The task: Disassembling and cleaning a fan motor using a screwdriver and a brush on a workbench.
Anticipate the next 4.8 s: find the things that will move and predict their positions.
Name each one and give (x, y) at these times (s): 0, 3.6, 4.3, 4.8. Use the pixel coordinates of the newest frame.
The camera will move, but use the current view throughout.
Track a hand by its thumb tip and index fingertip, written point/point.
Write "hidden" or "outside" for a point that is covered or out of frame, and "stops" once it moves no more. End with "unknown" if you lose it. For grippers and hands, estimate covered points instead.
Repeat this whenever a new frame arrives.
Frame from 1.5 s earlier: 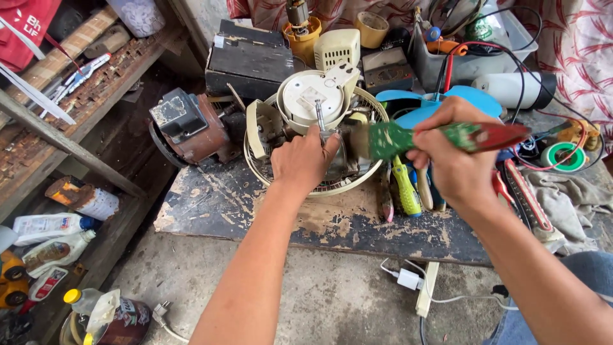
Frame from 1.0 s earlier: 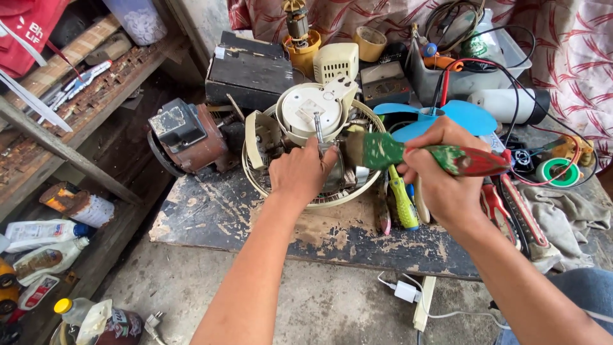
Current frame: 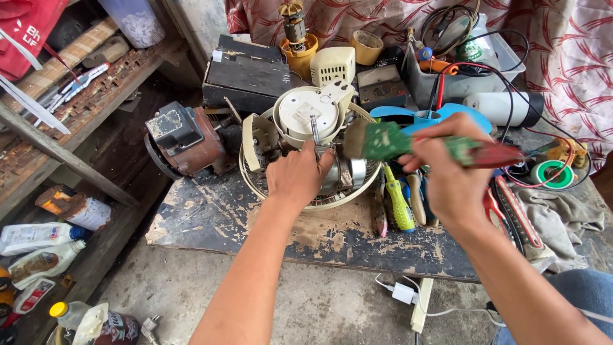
right hand: (423, 142)/(430, 144) (417, 150)/(416, 153) (417, 141)/(413, 146) (418, 144)/(417, 145)

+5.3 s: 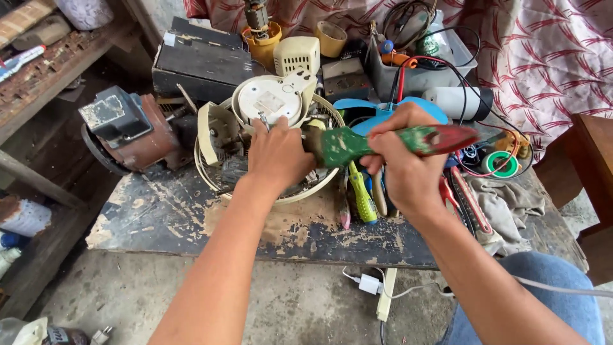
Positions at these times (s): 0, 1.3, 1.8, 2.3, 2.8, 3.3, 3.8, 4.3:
green and red paintbrush: (385, 143) (376, 143) (376, 141) (384, 139) (385, 150) (378, 145) (377, 139) (399, 120)
left hand: (302, 161)/(295, 140) (290, 153)/(282, 146) (290, 156)/(284, 151) (291, 157)/(286, 153) (283, 151)/(286, 164) (284, 151)/(288, 161) (286, 151)/(286, 149) (289, 149)/(284, 144)
right hand: (377, 135)/(374, 134) (373, 140)/(371, 137) (377, 138)/(373, 133) (379, 136)/(377, 136) (371, 139)/(376, 143) (369, 139)/(374, 141) (375, 131)/(381, 133) (395, 116)/(398, 119)

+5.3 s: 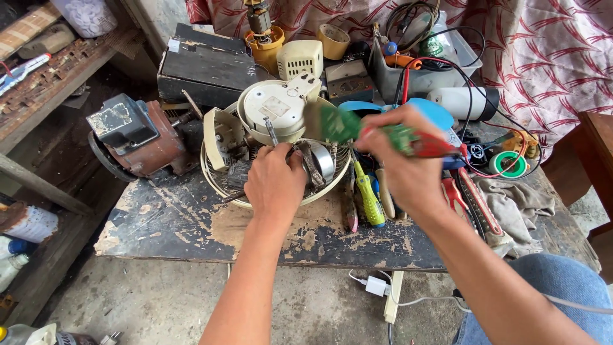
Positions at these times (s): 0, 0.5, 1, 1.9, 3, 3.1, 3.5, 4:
green and red paintbrush: (375, 132) (364, 145) (376, 148) (384, 136) (374, 145) (390, 141) (404, 135) (373, 148)
right hand: (368, 131)/(372, 126) (361, 142)/(358, 139) (370, 145)/(370, 143) (379, 136)/(375, 132) (372, 136)/(367, 134) (382, 132)/(378, 130) (397, 126)/(395, 127) (372, 137)/(368, 138)

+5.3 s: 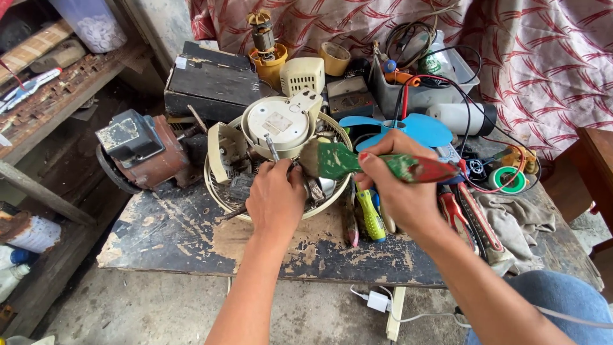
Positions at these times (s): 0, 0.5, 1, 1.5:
green and red paintbrush: (374, 164) (395, 155) (399, 162) (382, 159)
left hand: (296, 173)/(291, 167) (296, 173)/(290, 167) (298, 174)/(291, 167) (309, 198)/(291, 161)
right hand: (370, 154)/(366, 159) (385, 147)/(386, 153) (385, 152)/(386, 155) (377, 151)/(378, 158)

